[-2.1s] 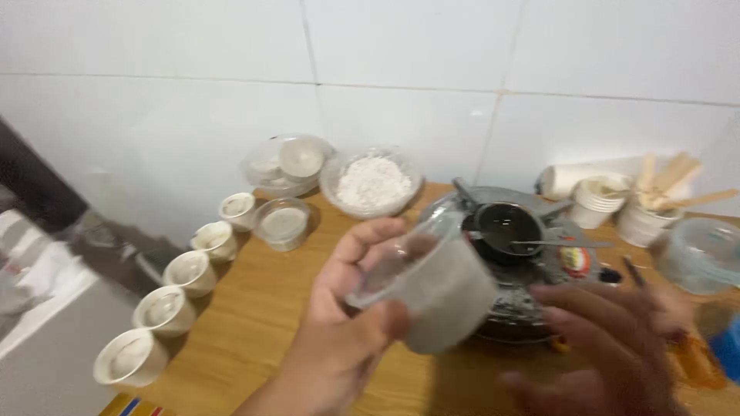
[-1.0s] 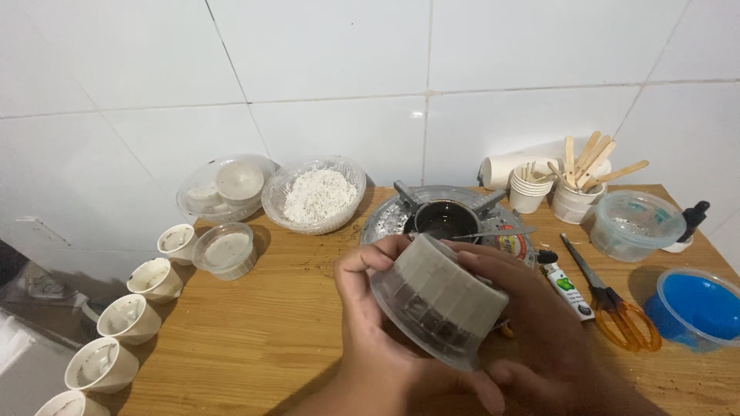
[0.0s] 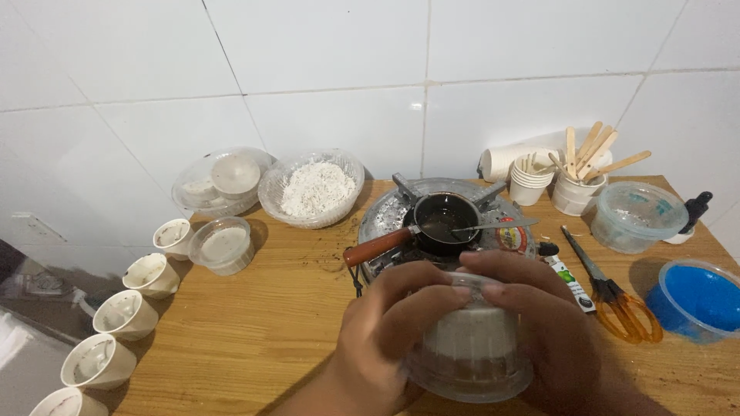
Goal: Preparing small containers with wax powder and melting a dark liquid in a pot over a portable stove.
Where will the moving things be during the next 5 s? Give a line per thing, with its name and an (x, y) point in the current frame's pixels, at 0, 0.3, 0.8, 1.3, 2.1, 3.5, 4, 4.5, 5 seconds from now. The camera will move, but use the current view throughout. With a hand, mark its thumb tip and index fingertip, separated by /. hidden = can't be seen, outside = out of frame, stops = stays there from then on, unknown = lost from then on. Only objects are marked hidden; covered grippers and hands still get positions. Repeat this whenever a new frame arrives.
clear plastic cup of wax: (469, 340) (474, 346) (488, 324) (477, 313) (469, 313) (487, 297) (461, 277) (475, 299) (475, 309)
left hand: (461, 341)/(460, 298) (465, 340)/(462, 303) (443, 316)/(443, 278) (437, 304)/(444, 263) (444, 299)/(446, 270) (503, 364)/(468, 244) (485, 334)/(463, 243) (457, 316)/(494, 254) (461, 347)/(509, 276)
right hand: (481, 315)/(504, 296) (488, 342)/(491, 305) (493, 324)/(509, 277) (489, 306)/(516, 267) (478, 306)/(499, 267) (504, 269)/(512, 227) (543, 303)/(502, 227) (540, 328)/(504, 249) (549, 382)/(493, 263)

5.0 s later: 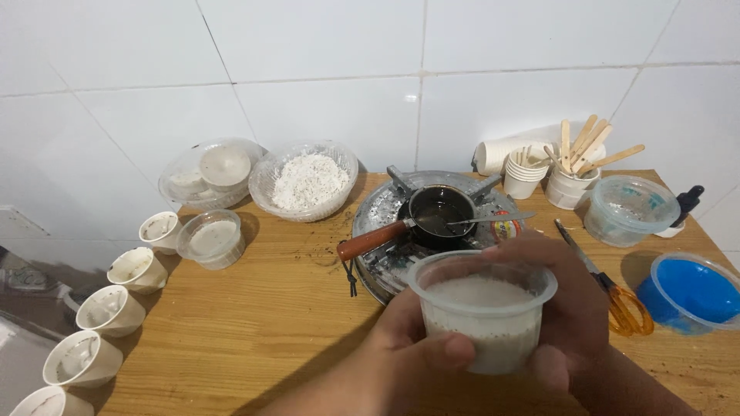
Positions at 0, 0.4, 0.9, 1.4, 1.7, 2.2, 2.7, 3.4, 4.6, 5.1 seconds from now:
clear plastic cup of wax: (482, 309) (496, 328) (503, 378) (516, 389) (493, 380) (483, 356) (480, 348) stops
small black pot with wooden handle: (441, 216) (441, 216) (441, 216) (441, 216) (441, 216) (442, 209) (457, 221) (461, 230) (452, 258) (455, 252)
metal spoon: (487, 220) (487, 220) (487, 220) (487, 220) (487, 220) (487, 220) (487, 220) (506, 238) (486, 242) (490, 249)
left hand: (465, 347)/(511, 272) (514, 412)/(490, 263) (419, 372)/(398, 266) (399, 271)/(385, 224) (388, 251)/(387, 226) (382, 238)/(383, 224) (386, 262)/(390, 244) (387, 264)/(397, 246) (379, 292)/(400, 279) (383, 289)/(402, 272)
right hand: (558, 383)/(495, 258) (614, 366)/(507, 240) (525, 367)/(522, 360) (528, 364)/(564, 378) (502, 353)/(561, 382) (495, 329)/(539, 366) (538, 308)/(555, 212) (572, 246)/(557, 244) (559, 243)/(530, 249) (567, 239)/(534, 240)

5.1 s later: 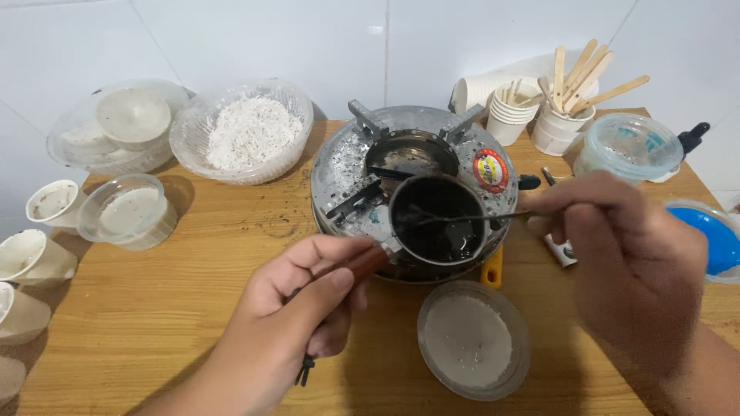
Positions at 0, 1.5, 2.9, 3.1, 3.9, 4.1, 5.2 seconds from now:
small black pot with wooden handle: (438, 222) (426, 241) (445, 256) (452, 265) (452, 276) stops
metal spoon: (486, 217) (477, 227) (480, 251) (485, 235) (504, 264) (508, 267) (490, 255)
left hand: (346, 274)/(370, 249) (335, 300)/(352, 277) (337, 315)/(346, 315) (338, 324)/(355, 319) (347, 345)/(361, 345) (349, 345)/(359, 347) (349, 347)/(359, 352)
right hand: (581, 198)/(538, 201) (577, 191)/(543, 207) (611, 228)/(560, 237) (587, 208)/(558, 230) (617, 289)/(564, 281) (631, 282)/(576, 281) (598, 193)/(562, 229)

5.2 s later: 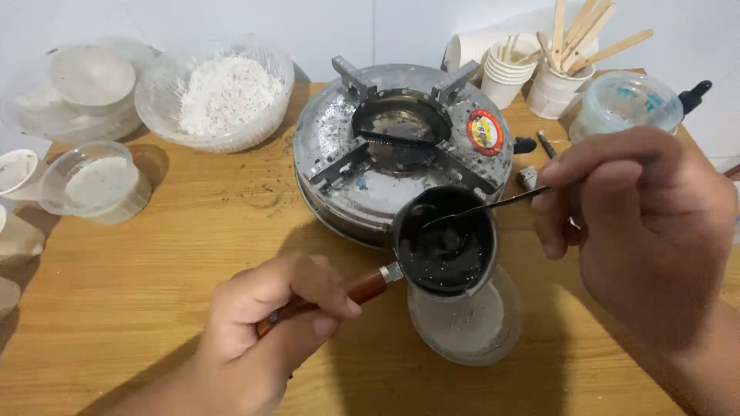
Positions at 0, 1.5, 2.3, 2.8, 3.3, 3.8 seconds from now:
metal spoon: (491, 206) (508, 224) stops
left hand: (336, 315)/(347, 319) (345, 330)/(359, 331) (346, 327)/(357, 332) (347, 329)/(359, 330) (351, 333)/(361, 330) (353, 330)/(362, 331)
right hand: (605, 145)/(564, 185) (615, 217)/(570, 227) (623, 229)/(575, 229) (628, 234)/(579, 230) (623, 226)/(577, 230) (626, 227)/(578, 229)

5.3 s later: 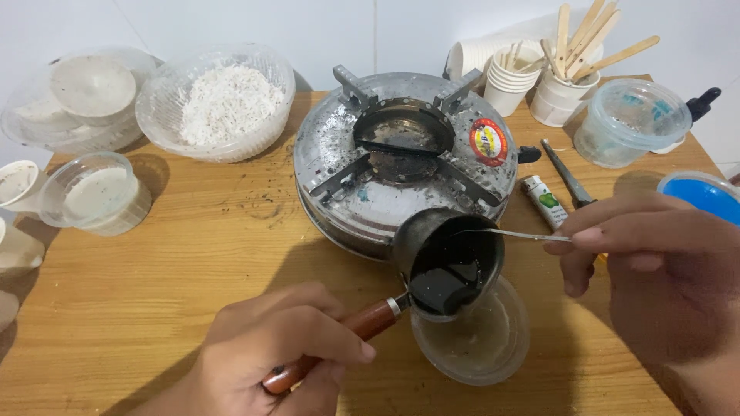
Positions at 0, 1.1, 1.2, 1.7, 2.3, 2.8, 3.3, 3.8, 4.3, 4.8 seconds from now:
small black pot with wooden handle: (451, 263) (466, 263) (466, 262) (461, 259) (460, 262) (463, 264) stops
metal spoon: (516, 235) (537, 237) (531, 240) (495, 279) (541, 284) (538, 285) (515, 278) (527, 264) (535, 273) (533, 256)
right hand: (646, 243)/(587, 243) (630, 245)/(587, 260) (618, 247)/(578, 269) (630, 335)/(560, 309) (621, 321)/(572, 323) (611, 316)/(581, 313) (623, 306)/(575, 311) (636, 313)/(586, 298) (683, 300)/(582, 280) (662, 253)/(599, 247)

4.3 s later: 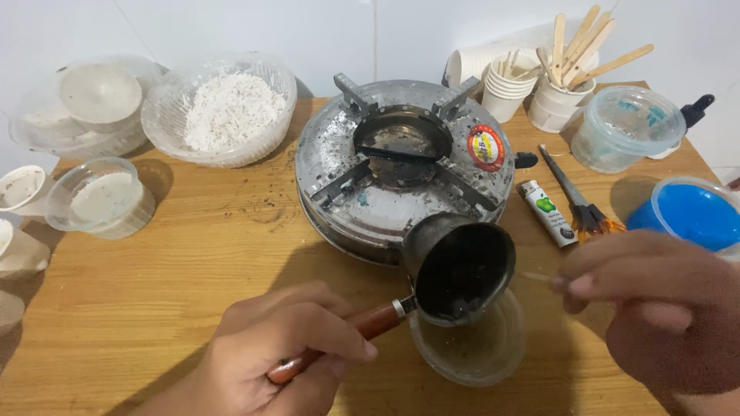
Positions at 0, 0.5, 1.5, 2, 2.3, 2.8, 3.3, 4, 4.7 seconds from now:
metal spoon: (532, 276) (529, 259) (507, 263) (498, 277) (500, 271) (525, 277) (516, 269) (535, 281) (524, 283)
left hand: (345, 350)/(364, 348) (346, 351)/(365, 351) (344, 353)/(366, 357) (342, 353)/(363, 356) (346, 351)/(365, 354) (339, 356)/(367, 361) (334, 357)/(370, 363) (333, 364)/(374, 369) (344, 361)/(375, 370)
right hand: (673, 302)/(578, 284) (651, 256)/(592, 251) (628, 280)/(555, 265) (610, 299)/(548, 292) (617, 296)/(560, 283) (643, 288)/(572, 282) (647, 292)/(575, 276) (666, 290)/(601, 285) (639, 326)/(567, 309)

